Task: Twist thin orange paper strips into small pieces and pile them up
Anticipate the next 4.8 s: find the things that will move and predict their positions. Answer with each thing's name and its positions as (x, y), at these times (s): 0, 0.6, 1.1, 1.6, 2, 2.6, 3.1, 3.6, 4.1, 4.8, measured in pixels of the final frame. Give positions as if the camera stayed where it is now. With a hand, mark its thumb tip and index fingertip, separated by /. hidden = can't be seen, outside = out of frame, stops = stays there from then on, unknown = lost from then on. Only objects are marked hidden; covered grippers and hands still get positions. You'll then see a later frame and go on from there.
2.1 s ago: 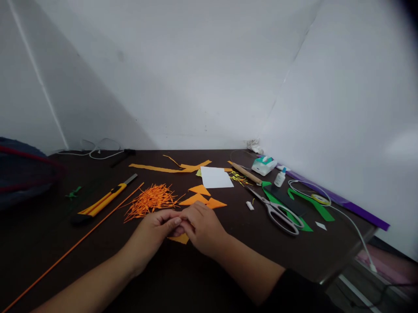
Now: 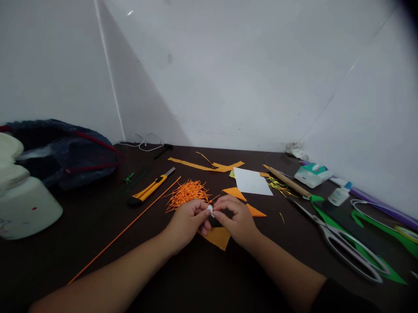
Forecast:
small white tape piece: (210, 210) (208, 209) (215, 207) (204, 202) (201, 200) (201, 201) (206, 201) (205, 200) (201, 203) (199, 200)
left hand: (214, 210)/(211, 215) (206, 208)/(206, 213) (216, 210)/(215, 212) (200, 200)/(202, 199) (209, 207)/(214, 205) (210, 204)/(216, 200) (217, 206)/(223, 208) (219, 212)/(218, 218) (220, 222)/(221, 234) (213, 215)/(219, 215)
right hand: (216, 213)/(213, 213) (218, 208)/(216, 211) (220, 208)/(218, 210) (226, 201)/(224, 203) (211, 217)/(206, 221) (211, 217)/(209, 215) (221, 213)/(212, 212) (218, 215)/(221, 221) (221, 222)/(223, 225) (217, 215)/(214, 212)

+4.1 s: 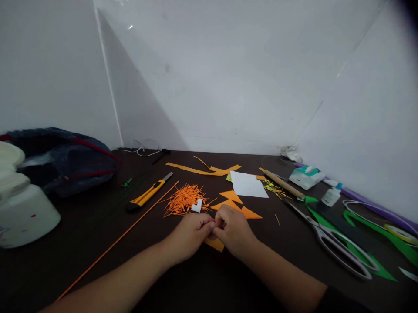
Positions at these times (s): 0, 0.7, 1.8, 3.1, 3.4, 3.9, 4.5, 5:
orange paper triangle: (216, 243) (216, 243) (216, 243) (217, 206) (217, 205) (212, 208) (211, 210) (206, 205)
left hand: (217, 225)/(217, 237) (210, 218)/(215, 218) (208, 207)/(205, 222) (210, 211)/(213, 217) (217, 218)/(213, 213) (215, 221)/(207, 217) (214, 217)/(212, 217) (211, 208)/(211, 209)
right hand: (217, 225)/(220, 228) (213, 218)/(211, 215) (219, 214)/(212, 210) (225, 205)/(225, 206) (224, 203)/(225, 205) (219, 211)/(220, 210) (218, 215)/(217, 207) (215, 215)/(214, 212)

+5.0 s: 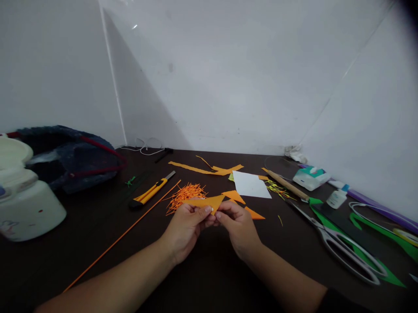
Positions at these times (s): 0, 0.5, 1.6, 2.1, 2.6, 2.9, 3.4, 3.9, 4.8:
orange paper triangle: (208, 203) (204, 206) (206, 221) (206, 221) (206, 225) (207, 227) (209, 226) (208, 227) (208, 223)
left hand: (213, 207)/(213, 208) (214, 209)/(214, 209) (215, 214)/(215, 217) (215, 216)/(215, 215) (215, 218)/(215, 221) (219, 220)/(218, 222) (219, 221)/(218, 221) (219, 225)/(218, 222) (217, 218)/(219, 215)
right hand: (216, 214)/(216, 211) (215, 214)/(216, 212) (217, 215)/(219, 216) (220, 215)/(216, 210) (220, 218)/(215, 218) (220, 220)/(217, 220) (221, 218)/(220, 220) (224, 223)/(220, 225) (221, 214)/(220, 213)

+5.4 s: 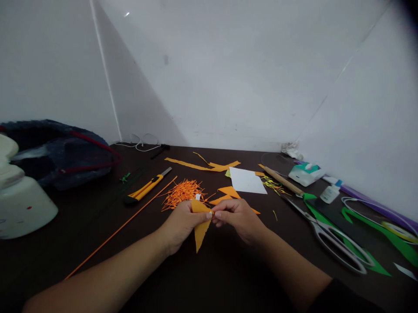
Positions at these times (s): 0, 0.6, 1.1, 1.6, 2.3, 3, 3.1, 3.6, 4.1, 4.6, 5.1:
orange paper triangle: (201, 222) (204, 222) (209, 222) (212, 223) (210, 217) (213, 217) (213, 217) (211, 218) (210, 215) (213, 214) (216, 214)
left hand: (213, 215)/(212, 216) (213, 215)/(214, 214) (213, 213)/(214, 214) (212, 216)/(211, 223) (209, 206)/(207, 215) (214, 211)/(216, 216) (215, 213)/(216, 217) (212, 214)/(213, 219) (210, 209)/(211, 214) (213, 215)/(211, 218) (216, 215)/(214, 220)
right hand: (215, 214)/(211, 213) (212, 217)/(209, 212) (217, 211)/(209, 212) (217, 214)/(216, 218) (221, 215)/(221, 214) (219, 211)/(215, 213) (220, 211)/(217, 214) (217, 217)/(215, 216) (214, 212)/(207, 209) (217, 215)/(215, 214) (216, 216)/(217, 213)

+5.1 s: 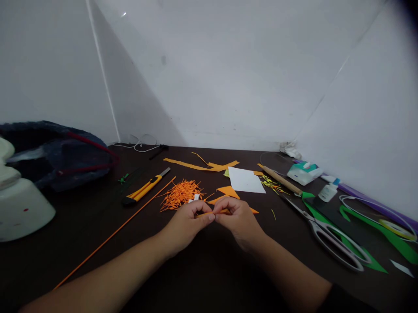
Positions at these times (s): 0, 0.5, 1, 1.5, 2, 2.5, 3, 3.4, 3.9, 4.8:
left hand: (215, 215)/(212, 220) (210, 212)/(211, 217) (212, 214)/(211, 221) (210, 213)/(211, 224) (210, 212)/(212, 225) (212, 221)/(212, 221) (211, 224)/(209, 219) (206, 220)/(204, 222) (210, 217)/(209, 225) (207, 219)/(204, 222)
right hand: (214, 216)/(215, 213) (214, 214)/(212, 210) (215, 217)/(213, 213) (215, 216)/(209, 216) (218, 217)/(210, 221) (217, 218)/(212, 220) (216, 219)/(212, 220) (215, 221)/(212, 221) (216, 219)/(212, 221) (216, 217)/(214, 216)

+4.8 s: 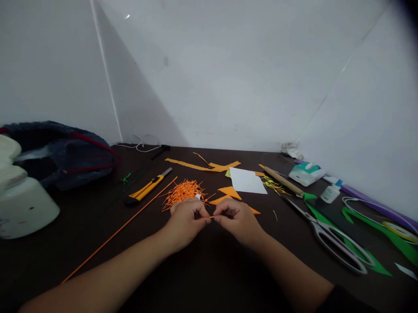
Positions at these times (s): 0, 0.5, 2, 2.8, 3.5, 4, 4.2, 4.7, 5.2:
orange paper triangle: (211, 217) (211, 216) (211, 215) (212, 215) (212, 217) (213, 209) (215, 213) (211, 211) (216, 216)
left hand: (209, 219)/(206, 222) (212, 219)/(209, 221) (207, 218)/(205, 221) (210, 218)/(206, 221) (206, 217)/(205, 222) (214, 213)/(211, 219) (217, 218)/(210, 221) (211, 215)/(207, 220) (218, 220)/(214, 225)
right hand: (218, 217)/(216, 216) (216, 217)/(209, 215) (217, 210)/(217, 214) (217, 207)/(219, 215) (216, 205)/(220, 217) (221, 210)/(212, 201) (218, 210)/(213, 207) (217, 206)/(212, 205) (217, 203)/(226, 212)

